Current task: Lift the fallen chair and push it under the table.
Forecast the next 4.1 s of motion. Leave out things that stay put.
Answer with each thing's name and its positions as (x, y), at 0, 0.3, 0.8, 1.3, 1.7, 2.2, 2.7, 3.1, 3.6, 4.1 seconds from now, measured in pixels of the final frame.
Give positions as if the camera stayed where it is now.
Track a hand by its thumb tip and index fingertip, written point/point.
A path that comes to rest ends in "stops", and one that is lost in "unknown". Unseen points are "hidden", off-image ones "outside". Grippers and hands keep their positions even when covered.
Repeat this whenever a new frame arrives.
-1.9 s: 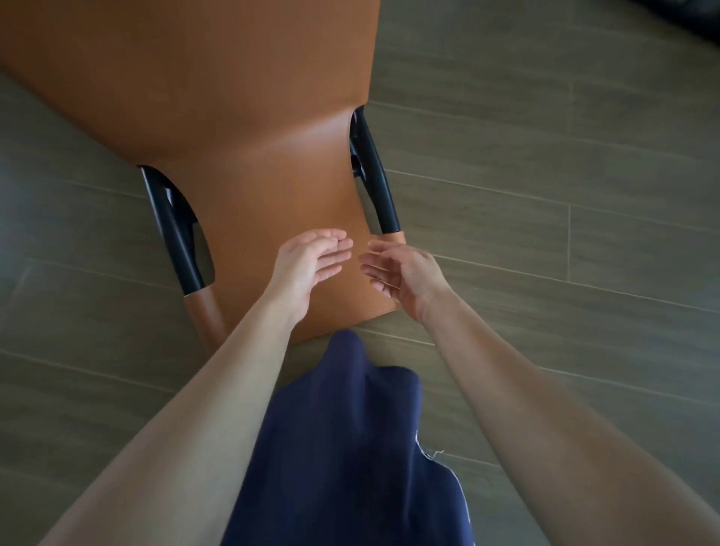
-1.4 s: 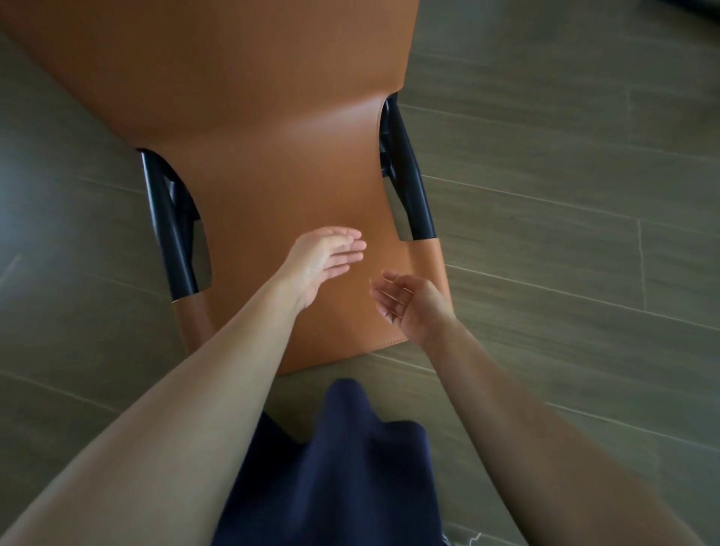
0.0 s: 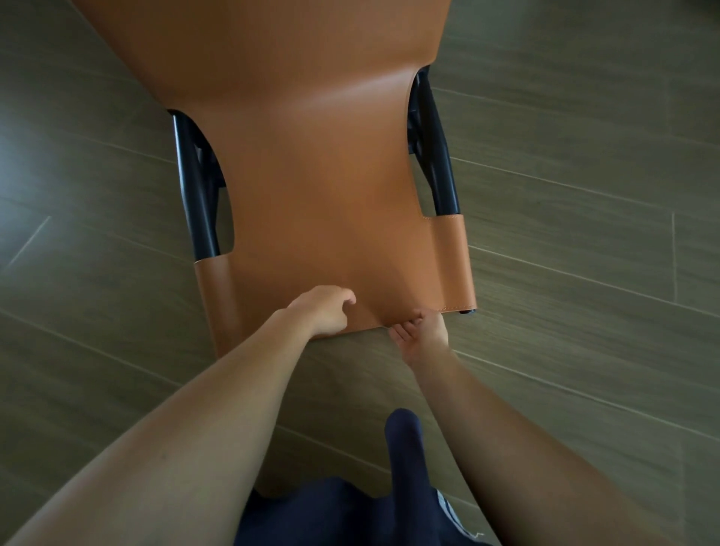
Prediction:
tan leather chair with black frame: (298, 96) (300, 96) (278, 54) outside outside outside outside outside outside outside
left hand: (334, 312)/(354, 297) (329, 314)/(341, 280) (274, 334)/(315, 264) (167, 122)/(221, 46) outside unknown
right hand: (407, 314)/(399, 311) (403, 306)/(398, 303) (394, 288)/(388, 285) (386, 94)/(379, 72) outside unknown

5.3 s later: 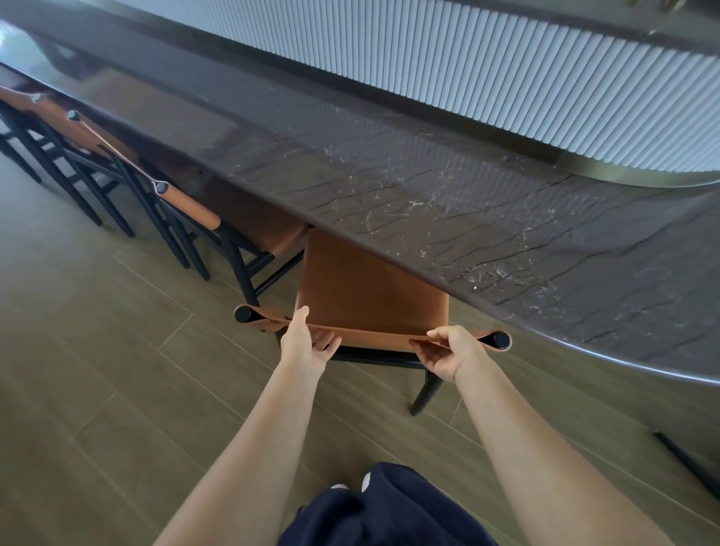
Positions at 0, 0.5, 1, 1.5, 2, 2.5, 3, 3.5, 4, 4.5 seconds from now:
tan leather chair with black frame: (371, 312) (370, 310) (367, 307) (365, 309) (385, 308) (396, 302) stops
left hand: (312, 307)/(317, 320) (318, 305)/(315, 312) (326, 321)/(324, 315) (321, 335)/(321, 320) (329, 298)/(331, 285) (349, 277)/(349, 266) (349, 270)/(351, 258) (351, 262)/(350, 259) (365, 285)/(378, 289) (485, 382)/(488, 371)
right hand: (424, 340)/(424, 335) (428, 335)/(428, 330) (406, 333)/(414, 326) (404, 350)/(412, 336) (404, 338)/(415, 331) (419, 313)/(427, 306) (417, 307)/(426, 301) (428, 297)/(427, 301) (471, 343)/(461, 331) (627, 490)/(607, 463)

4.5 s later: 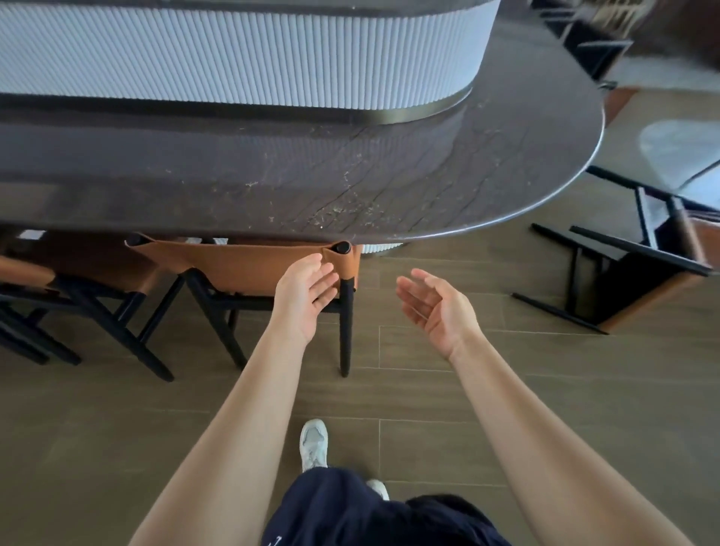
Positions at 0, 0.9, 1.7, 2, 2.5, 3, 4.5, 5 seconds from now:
left hand: (319, 258)/(323, 254) (539, 220)/(549, 224) outside outside outside outside outside outside
right hand: (424, 279)/(411, 272) (660, 311)/(646, 296) outside outside outside outside outside outside

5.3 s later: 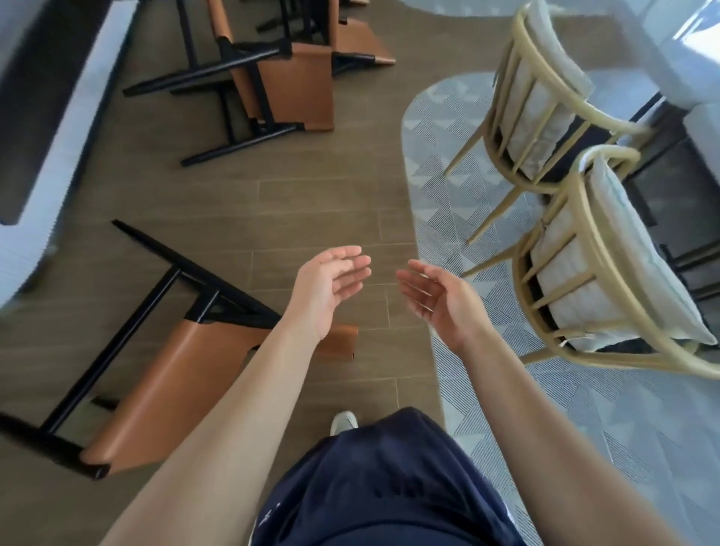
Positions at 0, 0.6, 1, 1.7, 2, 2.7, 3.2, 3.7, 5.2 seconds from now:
tan leather chair with black frame: (191, 371) (191, 371) (191, 371) (191, 371) (191, 371) (208, 368) (207, 366) (191, 370) (79, 314)
left hand: (346, 268)/(358, 250) (366, 288)/(366, 270) (384, 329)/(388, 319) (363, 369)/(361, 357) (344, 362)/(347, 352) (348, 364)/(340, 356) (357, 364)/(346, 356) (346, 373)/(330, 371) (202, 321)/(175, 304)
right hand: (424, 271)/(407, 263) (430, 247)/(415, 249) (439, 284)/(425, 290) (391, 314)/(381, 316) (369, 330)/(363, 331) (345, 345)/(342, 343) (338, 343)/(341, 341) (324, 363)/(322, 359) (158, 280)/(150, 273)

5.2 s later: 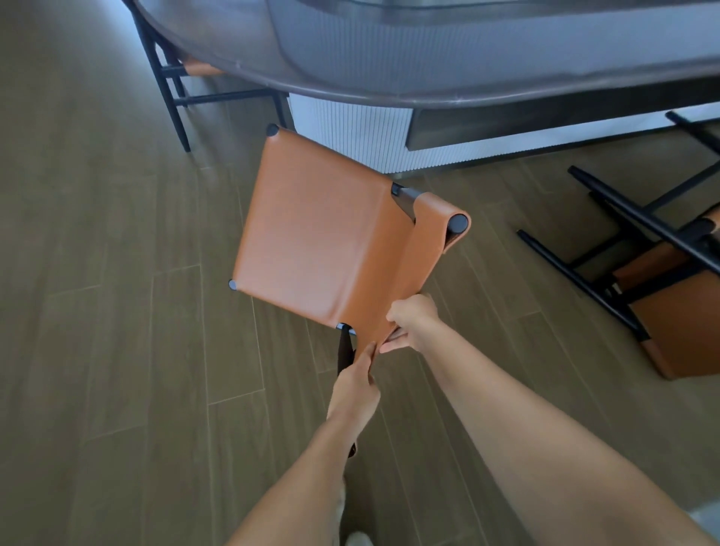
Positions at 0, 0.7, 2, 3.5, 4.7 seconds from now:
tan leather chair with black frame: (343, 248) (363, 199) (407, 169) (469, 164) (480, 200)
left hand: (361, 376)/(372, 338) (414, 287)/(417, 262) (462, 213)/(452, 193) (468, 212)/(492, 185) (451, 270)/(494, 249)
right hand: (393, 320)/(398, 306) (446, 233)/(442, 224) (476, 165)/(466, 152) (533, 175)/(537, 148) (539, 249)/(551, 229)

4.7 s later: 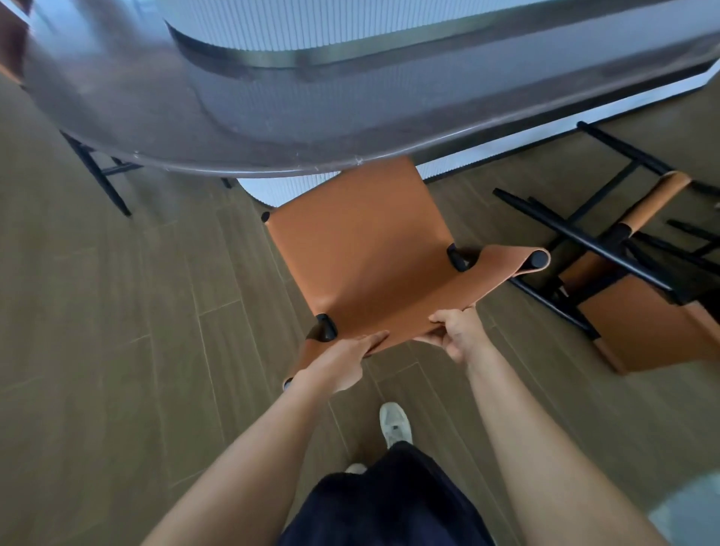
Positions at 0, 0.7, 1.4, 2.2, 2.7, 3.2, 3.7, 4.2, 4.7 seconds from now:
tan leather chair with black frame: (377, 270) (397, 249) (408, 230) (437, 218) (446, 209) (446, 201) (436, 203) (432, 202) (449, 197)
left hand: (345, 357)/(388, 326) (387, 328)/(401, 307) (405, 293)/(416, 277) (437, 255)/(445, 249) (439, 237)/(447, 236) (436, 227)/(446, 225) (429, 206)/(441, 214) (432, 222)/(423, 240) (435, 223)/(431, 220)
right hand: (429, 321)/(440, 296) (449, 309)/(462, 286) (461, 275)/(471, 255) (492, 251)/(501, 239) (495, 236)/(502, 229) (489, 228)/(498, 221) (490, 221)/(493, 224) (494, 215)/(496, 221) (495, 220)/(494, 214)

